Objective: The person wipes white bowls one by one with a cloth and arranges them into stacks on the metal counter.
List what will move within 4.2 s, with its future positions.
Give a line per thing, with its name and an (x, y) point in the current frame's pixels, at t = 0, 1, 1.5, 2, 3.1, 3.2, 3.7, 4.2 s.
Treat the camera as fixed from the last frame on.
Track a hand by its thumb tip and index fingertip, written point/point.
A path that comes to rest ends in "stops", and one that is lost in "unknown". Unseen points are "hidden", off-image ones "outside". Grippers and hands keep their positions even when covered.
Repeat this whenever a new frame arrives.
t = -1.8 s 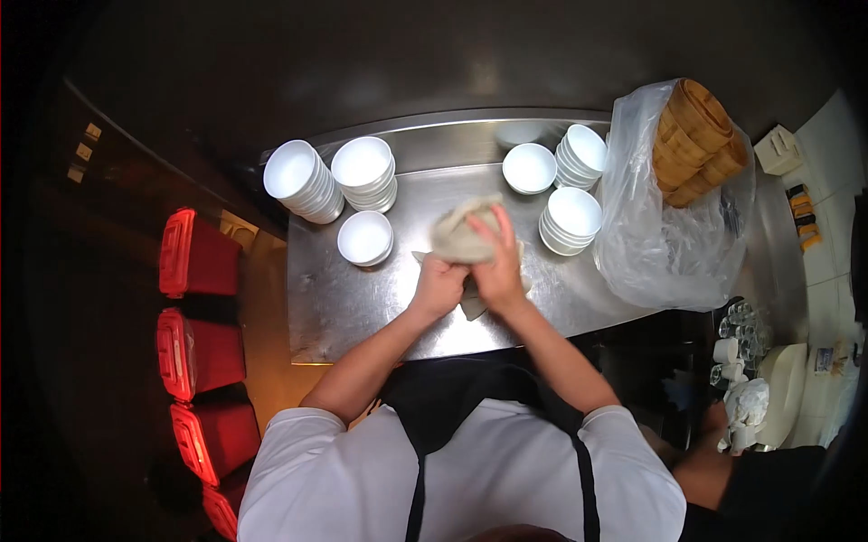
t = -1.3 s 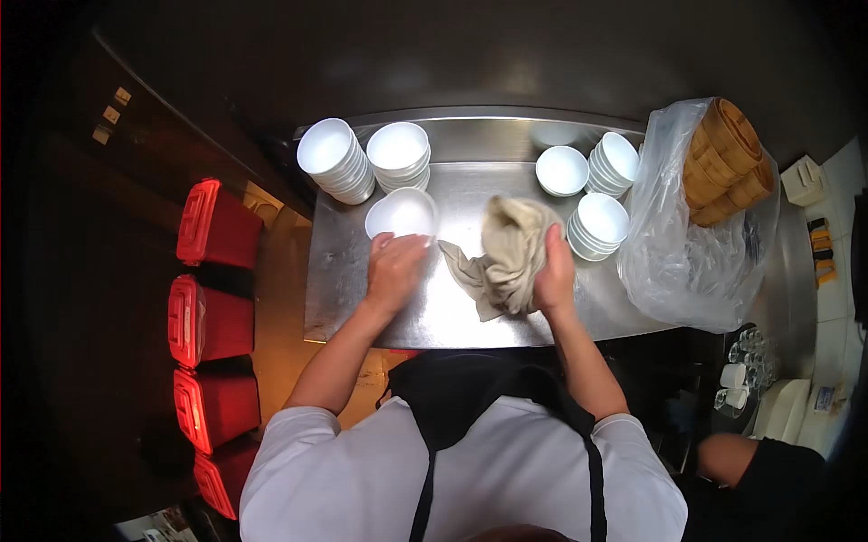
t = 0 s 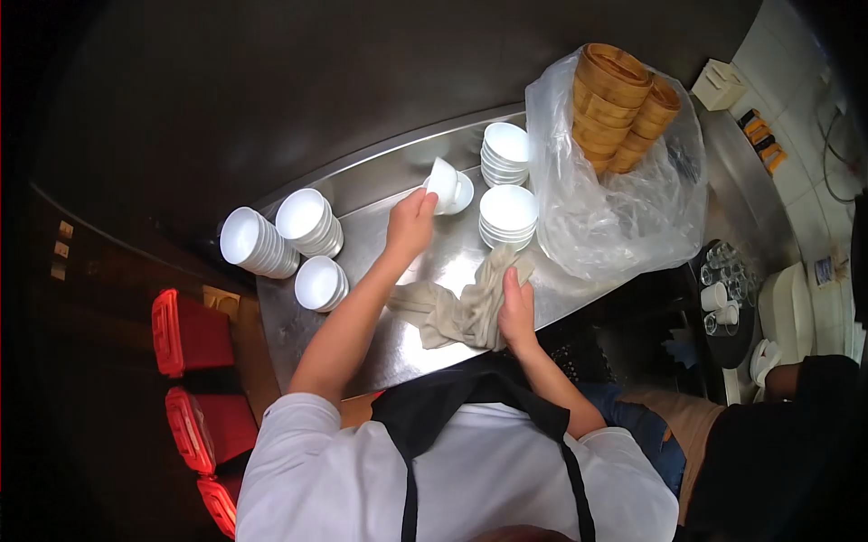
beige cloth: (468, 306) (431, 275) (408, 279) (407, 309) (437, 297) (422, 302) (454, 296) (469, 310)
white bowl: (442, 184) (398, 247) (391, 265) (384, 269) (391, 258) (358, 259) (312, 282) (310, 283)
left hand: (435, 197)/(437, 202) (401, 249)/(392, 223) (372, 232)/(395, 223) (371, 240)/(405, 245) (416, 296)/(414, 279) (387, 295)/(385, 279) (330, 307)/(330, 297) (444, 225)/(449, 213)
right hand: (509, 268)/(492, 260) (420, 245)/(411, 240) (405, 306)/(388, 283) (411, 311)/(394, 292) (429, 248)/(411, 257) (425, 260)/(408, 266) (489, 247)/(468, 244) (499, 270)/(479, 270)

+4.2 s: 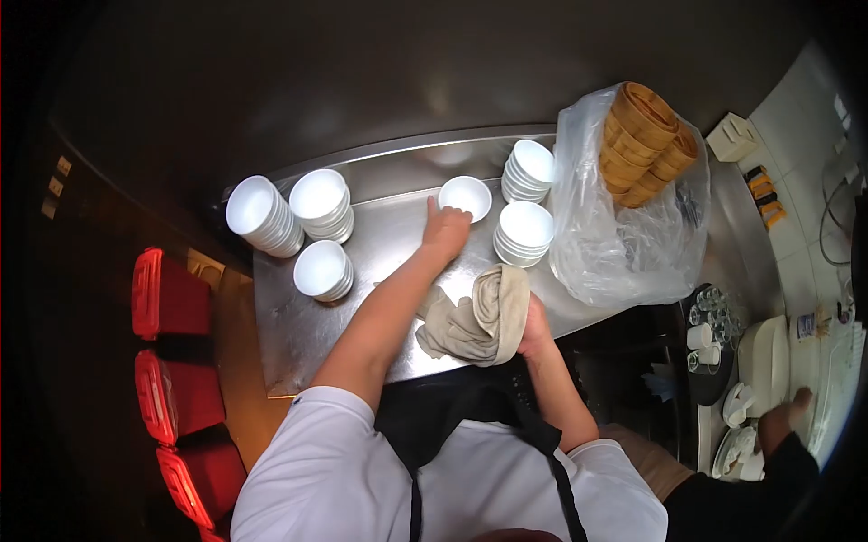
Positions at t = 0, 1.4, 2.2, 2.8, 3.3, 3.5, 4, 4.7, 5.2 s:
beige cloth: (479, 318) (447, 285) (426, 287) (436, 298) (432, 303) (446, 307) (480, 324) (478, 325) (488, 309)
white bowl: (465, 199) (425, 254) (404, 260) (422, 259) (316, 257) (316, 264) stops
white bowl: (526, 225) (526, 225) (526, 225) (526, 225) (526, 225) (526, 225) (526, 225) (482, 191) (479, 190)
stack of white bowls: (522, 237) (522, 237) (522, 237) (522, 237) (522, 237) (522, 237) (522, 237) (477, 203) (480, 208)
left hand: (460, 230)/(465, 219) (431, 272)/(424, 222) (387, 241)/(418, 242) (426, 281)/(431, 272) (336, 289)/(338, 276) (333, 293)/(333, 277) (518, 265)/(520, 239) (484, 220)/(476, 215) (480, 213)/(483, 209)
right hand: (515, 283)/(494, 280) (431, 299)/(427, 266) (421, 302)/(416, 283) (435, 230)/(421, 226) (461, 235)/(440, 242) (496, 240)/(472, 245) (541, 280)/(517, 276) (530, 278)/(507, 280) (528, 270)/(520, 262)

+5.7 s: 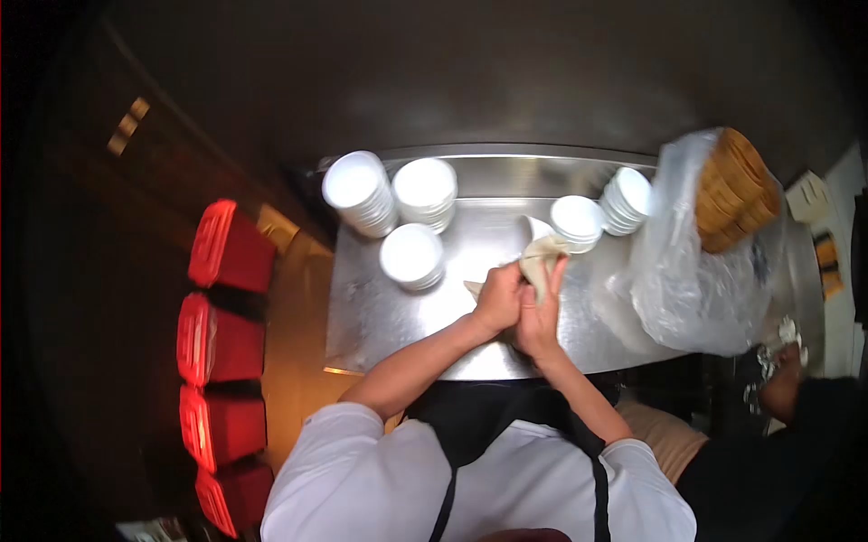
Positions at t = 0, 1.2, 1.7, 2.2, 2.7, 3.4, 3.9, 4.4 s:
beige cloth: (537, 264) (528, 321) (518, 268) (515, 308) (552, 321) (568, 325) (559, 262) (541, 305)
white bowl: (537, 238) (500, 285) (505, 266) (454, 236) (408, 246) stops
white bowl: (576, 217) (576, 217) (576, 217) (576, 217) (576, 217) (572, 202) (535, 220) (525, 249)
left hand: (534, 275)/(538, 266) (488, 247)/(508, 246) (512, 295)/(514, 293) (468, 277)/(473, 267) (456, 269)/(452, 243) (581, 208)/(578, 212) (537, 255)/(540, 251) (502, 235)/(508, 223)
right hand: (527, 283)/(536, 256) (512, 297)/(510, 290) (511, 289)/(517, 258) (546, 262)/(517, 266) (620, 271)/(590, 265) (631, 295)/(612, 280) (569, 240)/(558, 225) (560, 241)/(546, 235)

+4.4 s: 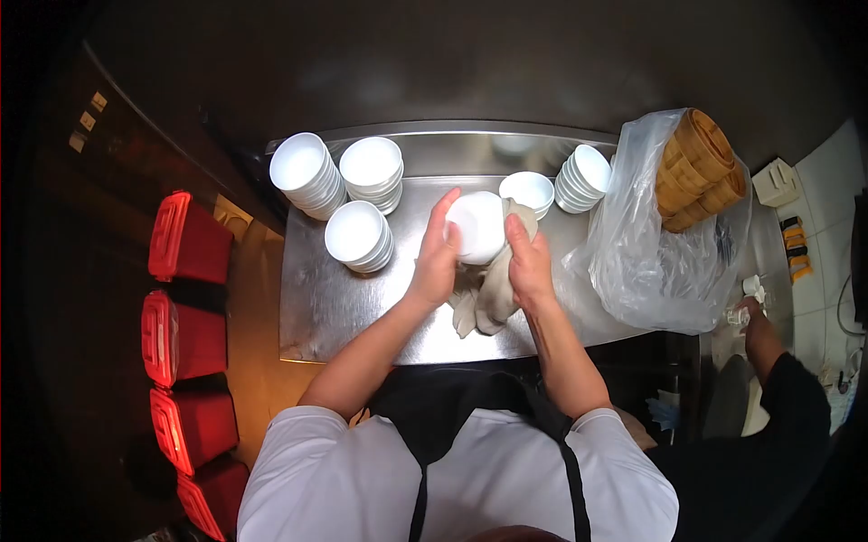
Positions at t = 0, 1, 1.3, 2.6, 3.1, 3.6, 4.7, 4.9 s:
beige cloth: (494, 285) (487, 302) (493, 291) (519, 304) (509, 248) (504, 282) (515, 288) (523, 288)
white bowl: (476, 228) (482, 244) (367, 217) (349, 226) stops
white bowl: (526, 191) (526, 191) (526, 191) (512, 179) (480, 204) (490, 227) (455, 197) (440, 191)
left hand: (449, 213)/(457, 200) (442, 237)/(464, 223) (390, 257)/(385, 245) (526, 199)/(529, 195) (495, 233)/(502, 229) (476, 213)/(488, 197) (469, 228)/(467, 226) (455, 219)/(452, 213)
right hand: (511, 218)/(497, 212) (534, 218)/(521, 215) (561, 230)/(548, 232) (568, 249)/(563, 235) (498, 240)/(500, 216) (492, 255)/(490, 231) (570, 244)/(564, 238) (599, 257)/(573, 249)

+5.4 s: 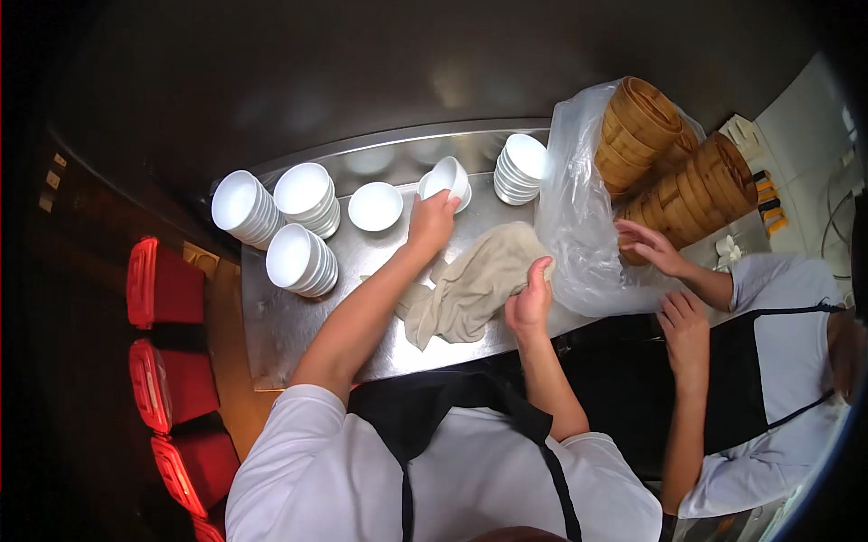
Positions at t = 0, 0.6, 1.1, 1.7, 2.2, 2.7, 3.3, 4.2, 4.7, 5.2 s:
beige cloth: (475, 285) (454, 249) (449, 290) (432, 286) (458, 290) (450, 307) (454, 304) (460, 272) (466, 290) (434, 281)
white bowl: (446, 180) (438, 216) (445, 238) (419, 256) (436, 240) (430, 222) (373, 202) stops
white bowl: (461, 198) (461, 198) (461, 198) (461, 198) (461, 198) (461, 198) (461, 198) (469, 243) (448, 236) (414, 247)
left hand: (457, 202)/(452, 202) (443, 242)/(450, 238) (440, 244)/(432, 207) (401, 233)/(431, 242) (418, 246)/(432, 230) (444, 262)/(451, 241) (395, 227)/(391, 212) (467, 275)/(473, 272) (412, 230)/(425, 214) (406, 226)/(426, 221)
right hand: (545, 255)/(517, 241) (457, 242)/(461, 218) (467, 231)/(452, 222) (416, 305)/(418, 281) (503, 243)/(493, 239) (471, 225)/(441, 238) (511, 247)/(477, 252) (487, 206)/(466, 213) (485, 215)/(467, 215) (419, 280)/(412, 261)

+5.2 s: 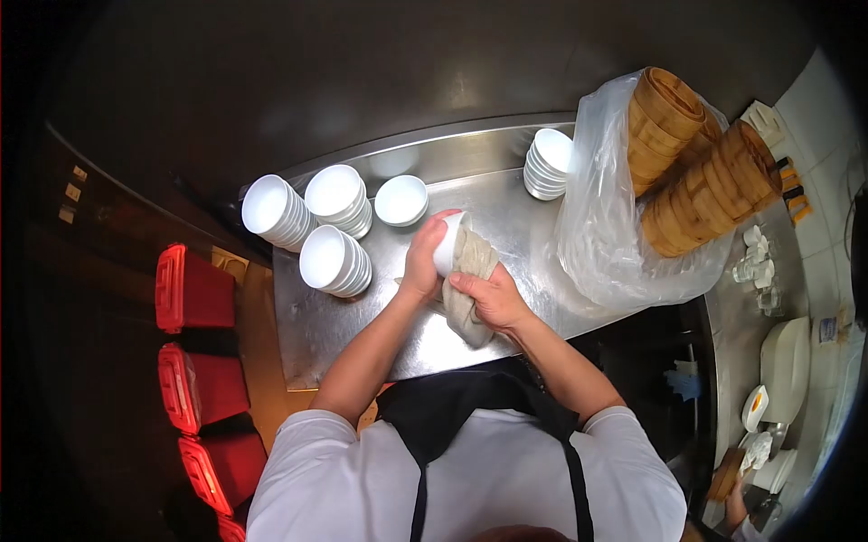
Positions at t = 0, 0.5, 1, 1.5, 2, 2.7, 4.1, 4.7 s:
beige cloth: (469, 278) (460, 285) (499, 279) (487, 300) (477, 295) (488, 304) (473, 269) (453, 282)
white bowl: (450, 244) (444, 266) (465, 238) (455, 226) (400, 194) stops
white bowl: (553, 150) (553, 150) (553, 150) (553, 150) (553, 150) (551, 150) (453, 227) (443, 240)
stack of white bowls: (548, 164) (548, 164) (548, 164) (548, 164) (548, 164) (548, 168) (485, 175) (485, 175)
left hand: (439, 224)/(459, 218) (445, 226)/(476, 233) (449, 247)/(465, 234) (473, 264)/(476, 248) (417, 216)/(419, 218) (543, 175)/(544, 176) (474, 259)/(478, 250) (442, 240)/(452, 221)
right hand: (454, 277)/(447, 258) (447, 308)/(439, 285) (523, 232)/(525, 221) (499, 216)/(474, 227) (519, 242)/(496, 248) (533, 265)/(509, 267) (478, 232)/(485, 212) (438, 300)/(436, 267)

